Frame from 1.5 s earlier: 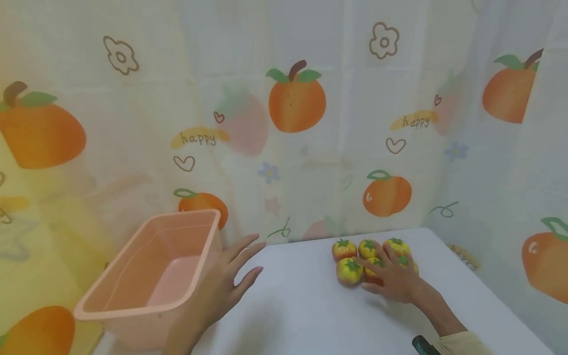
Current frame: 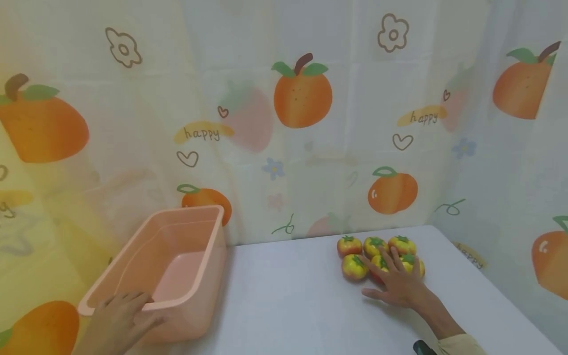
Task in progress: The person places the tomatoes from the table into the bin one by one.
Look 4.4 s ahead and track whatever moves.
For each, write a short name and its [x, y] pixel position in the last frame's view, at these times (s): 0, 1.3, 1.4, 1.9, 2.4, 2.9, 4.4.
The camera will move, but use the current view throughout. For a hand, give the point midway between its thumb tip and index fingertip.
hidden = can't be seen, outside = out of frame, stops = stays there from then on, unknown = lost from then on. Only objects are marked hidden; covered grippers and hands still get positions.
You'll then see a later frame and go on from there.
pink plastic bin: [160, 272] [183, 270] [191, 268] [240, 261] [271, 253] stops
left hand: [159, 307] [187, 312] [194, 310] [243, 299] [275, 288] [283, 283] [233, 223]
right hand: [356, 272] [355, 273] [355, 273] [355, 274] [356, 275] [356, 274] [377, 243]

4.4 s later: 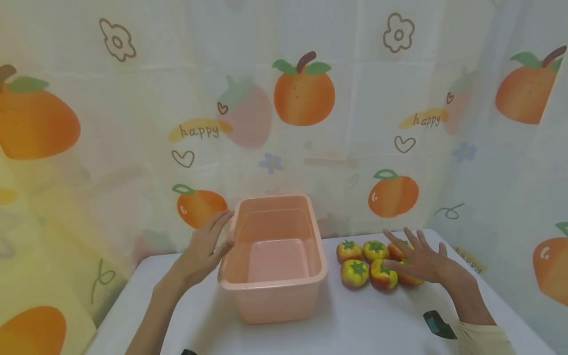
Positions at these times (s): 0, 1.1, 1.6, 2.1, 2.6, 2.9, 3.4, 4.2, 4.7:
yellow-red tomato: [409, 276] [409, 276] [409, 276] [409, 276] [409, 272] [409, 271] [413, 272] [419, 256] [391, 219]
right hand: [378, 246] [393, 234] [408, 261] [406, 271] [403, 269] [401, 268] [407, 267] [408, 262] [378, 223]

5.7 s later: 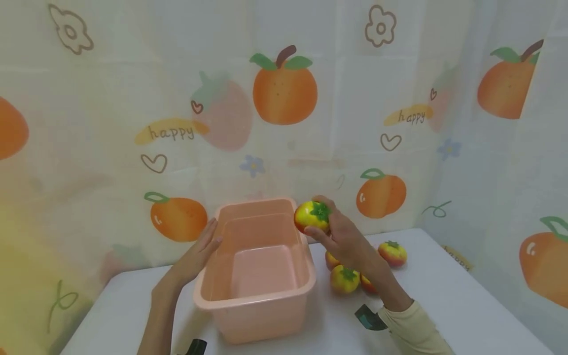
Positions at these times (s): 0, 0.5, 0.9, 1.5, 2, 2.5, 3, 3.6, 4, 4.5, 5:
yellow-red tomato: [311, 217] [280, 289] stops
yellow-red tomato: [368, 284] [368, 284] [368, 284] [368, 284] [368, 284] [373, 279] [376, 278] [370, 261] [359, 246] [346, 234] [336, 233]
right hand: [301, 216] [295, 234] [334, 243] [361, 260] [367, 271] [363, 273] [371, 282] [372, 254] [355, 252] [337, 239] [326, 237]

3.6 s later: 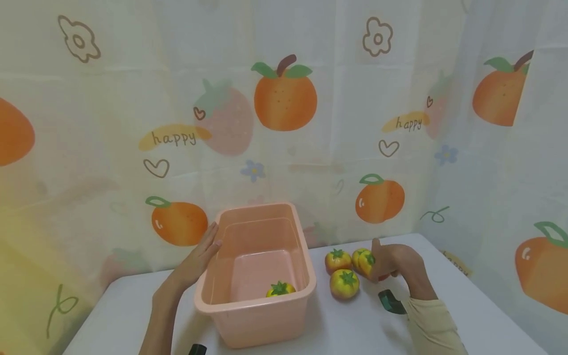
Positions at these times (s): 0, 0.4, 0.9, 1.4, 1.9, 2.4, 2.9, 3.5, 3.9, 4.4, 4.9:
yellow-red tomato: [369, 264] [358, 249] [345, 237] [335, 235] [321, 238] [299, 249] [273, 268] [248, 272] stops
right hand: [371, 258] [354, 256] [337, 243] [326, 240] [310, 242] [289, 250] [273, 258] [290, 247] [306, 244] [329, 248] [341, 268]

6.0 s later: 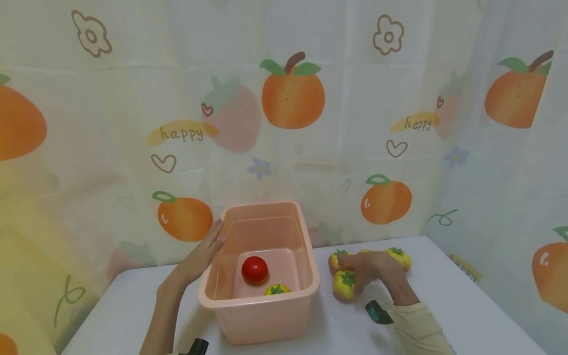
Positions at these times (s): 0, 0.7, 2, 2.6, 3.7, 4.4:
yellow-red tomato: [344, 285] [332, 285] [331, 283] [335, 268] [306, 234] [281, 251]
right hand: [344, 285] [330, 285] [330, 287] [333, 277] [297, 235] [297, 239]

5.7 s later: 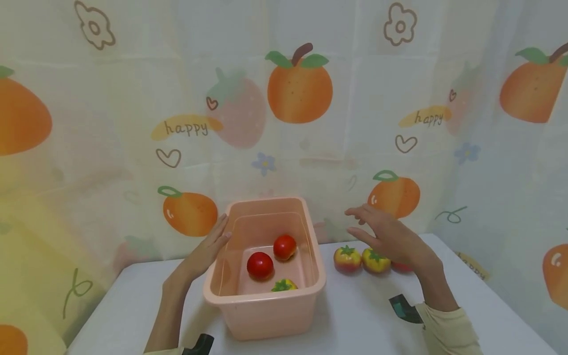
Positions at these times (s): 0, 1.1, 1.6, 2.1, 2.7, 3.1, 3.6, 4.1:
yellow-red tomato: [402, 265] [402, 265] [402, 265] [404, 259] [402, 258] [403, 258] [403, 252] [392, 236]
right hand: [340, 225] [378, 236] [392, 249] [394, 253] [395, 258] [395, 256] [397, 248] [382, 240]

